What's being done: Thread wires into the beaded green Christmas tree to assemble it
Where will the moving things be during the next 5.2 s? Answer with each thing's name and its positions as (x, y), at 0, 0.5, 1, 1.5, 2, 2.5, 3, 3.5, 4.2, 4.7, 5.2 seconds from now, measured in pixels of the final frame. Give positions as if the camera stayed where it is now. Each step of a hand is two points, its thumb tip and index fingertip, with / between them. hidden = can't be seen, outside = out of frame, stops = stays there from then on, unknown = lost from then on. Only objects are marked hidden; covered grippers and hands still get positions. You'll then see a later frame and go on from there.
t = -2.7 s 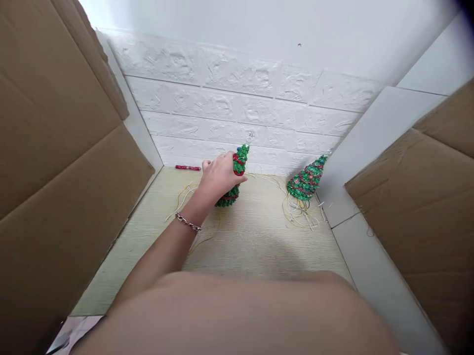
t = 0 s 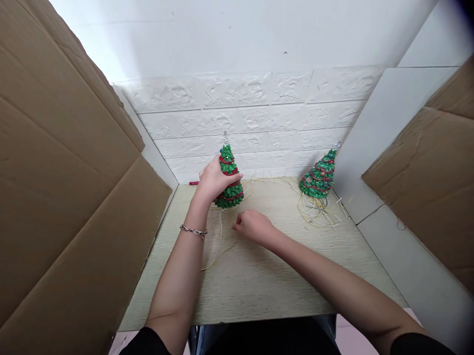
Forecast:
green beaded Christmas tree with red garland: (229, 181) (228, 180) (230, 183) (227, 186) (244, 190) (248, 196) (242, 187) (236, 178) (234, 174) stops
thin yellow and white wire: (219, 251) (223, 252) (213, 255) (277, 232) (315, 204) hidden (322, 221) (301, 227) (295, 223) (284, 213) (274, 204)
left hand: (240, 176)/(228, 164) (241, 175)/(229, 162) (244, 179)/(232, 165) (240, 183)/(232, 165) (252, 190)/(249, 164) (248, 199)/(255, 166) (246, 183)/(244, 158) (248, 173)/(237, 152) (247, 164)/(230, 149) (249, 164)/(233, 151) (247, 162)/(230, 154)
right hand: (235, 227)/(238, 227) (226, 219)/(236, 222) (220, 226)/(216, 226) (251, 202)/(239, 201) (269, 167)/(266, 175) (259, 181)/(256, 188) (269, 180)/(268, 188) (258, 185)/(256, 193) (257, 180)/(256, 183) (254, 180)/(252, 181) (255, 176)/(248, 179)

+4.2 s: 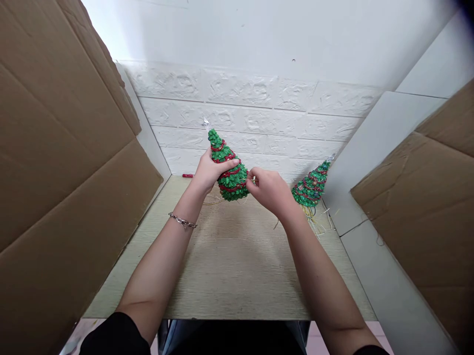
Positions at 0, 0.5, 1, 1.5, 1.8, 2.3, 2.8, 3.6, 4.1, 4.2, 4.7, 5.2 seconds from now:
thin yellow and white wire: (277, 222) (269, 211) (261, 202) (255, 193) (256, 190) (256, 193) (247, 179) (250, 190) (252, 180) stops
left hand: (241, 163)/(227, 146) (243, 163)/(230, 148) (242, 161)/(227, 151) (235, 155)/(221, 150) (235, 156)/(221, 152) (236, 156)/(221, 152) (237, 158)/(222, 150) (234, 154)/(220, 150) (239, 158)/(225, 152) (240, 160)/(226, 152) stops
right hand: (250, 180)/(248, 183) (247, 179)/(245, 180) (248, 176)/(241, 178) (252, 195)/(256, 193) (256, 184)/(254, 192) (253, 178)/(249, 183) (247, 172)/(247, 174) (251, 198)/(254, 190) (263, 174)/(259, 177) (262, 174)/(257, 177) (254, 185)/(251, 179) (252, 180)/(248, 184)

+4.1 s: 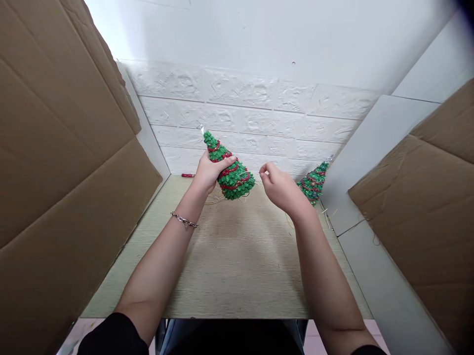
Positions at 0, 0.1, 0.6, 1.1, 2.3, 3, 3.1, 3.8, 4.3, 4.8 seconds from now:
green beaded Christmas tree with red garland: (229, 171) (230, 171) (230, 171) (231, 172) (231, 173) (200, 152) (197, 151) (195, 152) (204, 154) (227, 173)
thin yellow and white wire: (216, 200) (216, 200) (216, 200) (216, 200) (216, 200) (216, 200) (216, 200) (240, 176) (279, 186) (282, 187)
left hand: (239, 158)/(225, 153) (241, 161)/(226, 152) (240, 161)/(227, 152) (243, 162)/(229, 153) (245, 165)/(231, 152) (196, 135)/(186, 135) (190, 134)/(183, 137) (185, 137)/(183, 142) (193, 137)/(193, 143) (226, 150)/(225, 155)
right hand: (263, 174)/(258, 177) (261, 174)/(257, 178) (254, 185)/(251, 179) (252, 181)/(247, 184) (247, 181)/(245, 185) (238, 195)/(234, 192) (236, 196)/(232, 189) (258, 162)/(256, 162) (282, 162)/(277, 163) (295, 148)/(278, 145)

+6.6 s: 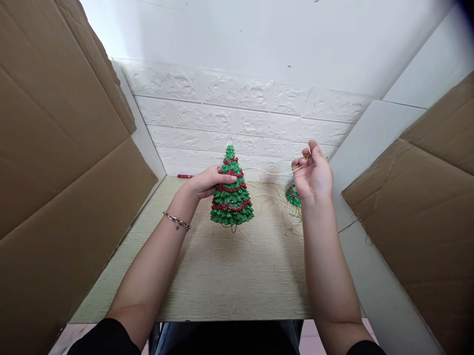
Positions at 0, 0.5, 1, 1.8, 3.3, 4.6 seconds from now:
green beaded Christmas tree with red garland: (231, 192) (228, 191) (219, 193) (217, 181) (222, 182) (222, 180)
thin yellow and white wire: (280, 175) (277, 174) (274, 197) (254, 214) (257, 215) (257, 197)
left hand: (239, 181)/(239, 177) (231, 182)/(239, 171) (214, 182)/(234, 167) (214, 167)/(223, 155) (224, 168)/(229, 161) (224, 163)/(224, 165)
right hand: (311, 146)/(312, 143) (297, 147)/(299, 141) (308, 131)/(296, 149) (241, 187)/(243, 194) (255, 190)/(240, 193) (264, 182)/(256, 187)

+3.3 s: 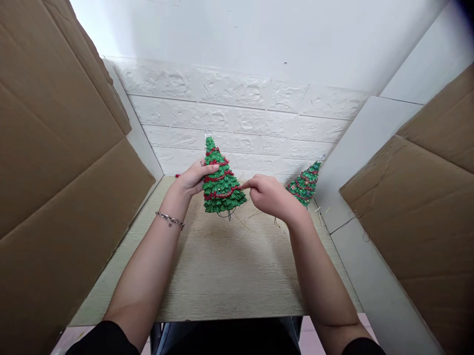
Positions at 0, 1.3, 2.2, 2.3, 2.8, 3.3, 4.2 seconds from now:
thin yellow and white wire: (256, 214) (255, 197) (257, 203) (254, 212) (260, 197) (260, 193) (251, 211)
right hand: (253, 189)/(238, 193) (261, 181)/(253, 186) (255, 181)/(248, 187) (249, 183)/(242, 188) (272, 179)/(265, 176) (273, 176)/(270, 181) (253, 183)/(252, 190)

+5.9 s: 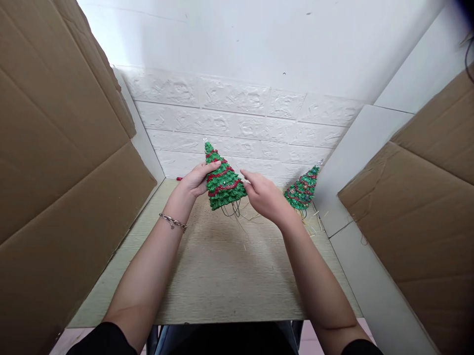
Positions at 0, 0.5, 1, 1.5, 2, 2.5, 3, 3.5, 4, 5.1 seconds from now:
green beaded Christmas tree with red garland: (221, 181) (239, 181) (246, 178) (245, 179) (233, 173) (224, 165) (219, 164) (227, 170) (241, 191) (239, 188)
thin yellow and white wire: hidden hidden hidden hidden hidden (240, 204) (237, 202) (251, 218) (220, 246) (265, 180)
left hand: (224, 164)/(224, 165) (237, 158)/(235, 162) (253, 169)/(240, 155) (245, 163)/(233, 159) (235, 157)/(224, 156) (225, 151)/(215, 148) (220, 148)/(210, 148) (225, 149)/(228, 155) (244, 165)/(250, 174) (244, 169)/(246, 177)
right hand: (246, 182)/(237, 172) (261, 174)/(246, 170) (257, 178)/(242, 169) (253, 175)/(242, 166) (255, 177)/(252, 176) (248, 207)/(242, 205) (245, 203)/(242, 205) (266, 165)/(269, 164) (255, 179)/(246, 172) (298, 152)/(301, 142)

